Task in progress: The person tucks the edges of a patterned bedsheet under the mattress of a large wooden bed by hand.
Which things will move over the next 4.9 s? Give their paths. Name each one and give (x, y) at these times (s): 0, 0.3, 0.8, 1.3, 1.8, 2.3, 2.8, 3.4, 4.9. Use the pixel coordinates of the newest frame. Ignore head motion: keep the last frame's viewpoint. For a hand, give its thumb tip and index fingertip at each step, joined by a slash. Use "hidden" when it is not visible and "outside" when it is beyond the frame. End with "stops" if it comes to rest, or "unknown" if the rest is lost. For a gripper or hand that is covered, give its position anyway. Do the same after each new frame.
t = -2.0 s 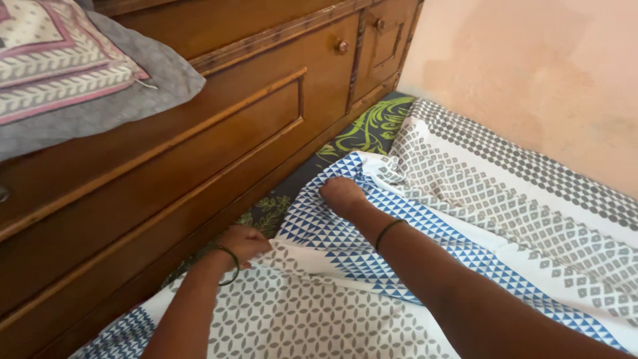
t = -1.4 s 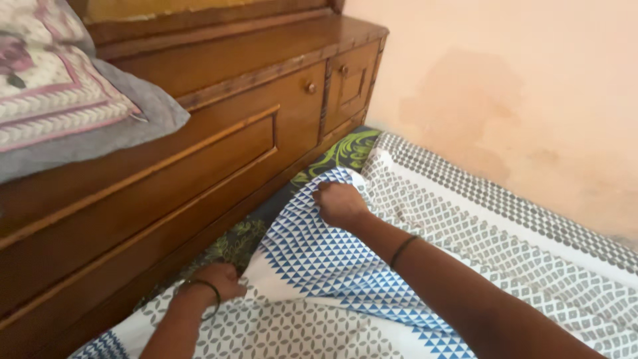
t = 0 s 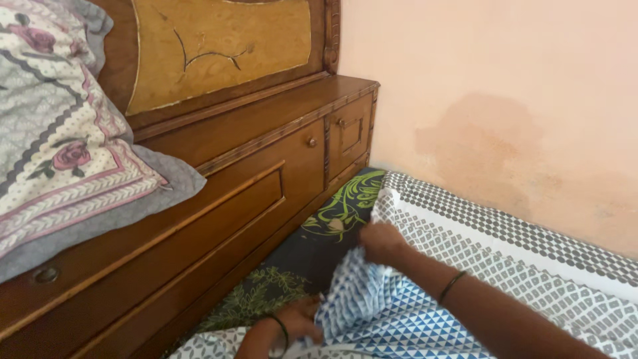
white bedsheet with blue and grey patterns: (439, 294) (427, 302) (450, 321) (439, 310) (443, 305) (444, 306) (434, 327) (429, 327) (419, 264)
left hand: (317, 334)/(317, 306) (306, 280)/(291, 282) (310, 323)/(305, 314) (283, 293)/(282, 297) (277, 287)/(275, 287) (293, 300)/(289, 288) (296, 339)/(297, 329) (275, 319)/(263, 303) (240, 311)/(234, 297)
right hand: (371, 254)/(371, 248) (366, 223)/(358, 210) (400, 265)/(406, 256) (390, 251)/(396, 258) (449, 266)/(442, 251) (398, 246)/(396, 242) (396, 296)/(378, 280) (382, 214)/(376, 208) (372, 246)/(349, 233)

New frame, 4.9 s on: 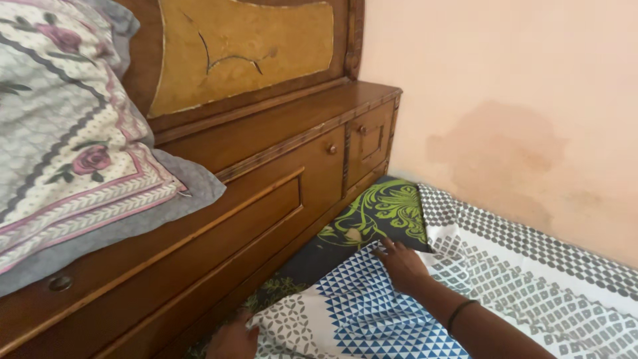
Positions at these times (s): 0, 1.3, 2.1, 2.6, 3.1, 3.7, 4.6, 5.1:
white bedsheet with blue and grey patterns: (449, 289) (436, 296) (453, 306) (437, 309) (460, 305) (417, 323) (403, 292) (418, 287)
left hand: (255, 330)/(249, 313) (245, 328)/(239, 322) (242, 342)/(238, 336) (247, 350)/(241, 342) outside (224, 353)/(222, 344) (233, 324)/(227, 326) (266, 323)/(255, 332)
right hand: (396, 267)/(372, 251) (421, 186)/(413, 179) (415, 244)/(414, 239) (423, 206)/(417, 197) (433, 355)/(418, 328) (392, 236)/(397, 231) (346, 231)/(348, 233) (363, 240)/(363, 240)

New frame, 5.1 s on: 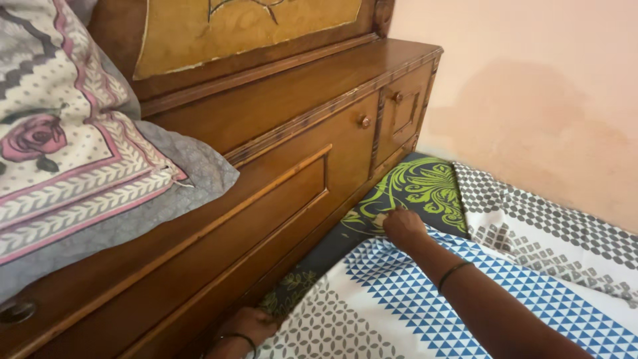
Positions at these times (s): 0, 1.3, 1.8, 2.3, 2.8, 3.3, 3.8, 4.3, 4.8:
white bedsheet with blue and grey patterns: (459, 289) (446, 278) (433, 271) (428, 288) (421, 319) (409, 294) (414, 320) (420, 320) (423, 312)
left hand: (283, 323)/(270, 331) (261, 301)/(261, 295) (258, 317)/(251, 313) (256, 314)/(245, 318) (247, 357)/(258, 339) (231, 354)/(238, 325) (221, 356)/outside (221, 351)/(226, 356) (225, 330)/(220, 324)
right hand: (392, 232)/(391, 231) (373, 204)/(372, 198) (355, 236)/(349, 227) (326, 252)/(324, 249) (328, 264)/(333, 262) (308, 257)/(315, 249) (313, 269)/(316, 251) (303, 285)/(300, 260) (270, 303)/(289, 265)

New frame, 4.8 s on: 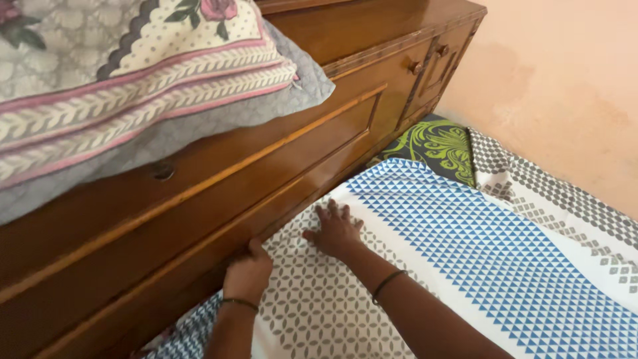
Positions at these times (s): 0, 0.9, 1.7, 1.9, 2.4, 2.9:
white bedsheet with blue and grey patterns: (439, 254) (478, 232) (520, 228) (524, 225) (517, 235) (534, 233)
left hand: (257, 256)/(253, 250) (290, 244)/(285, 240) (379, 212)/(369, 204) (390, 201)/(381, 192) (397, 200)/(388, 193) (388, 206)/(379, 196)
right hand: (303, 236)/(319, 207) (343, 273)/(322, 232) (429, 210)/(427, 198) (461, 200)/(454, 186) (474, 166)/(465, 154) (483, 184)/(468, 181)

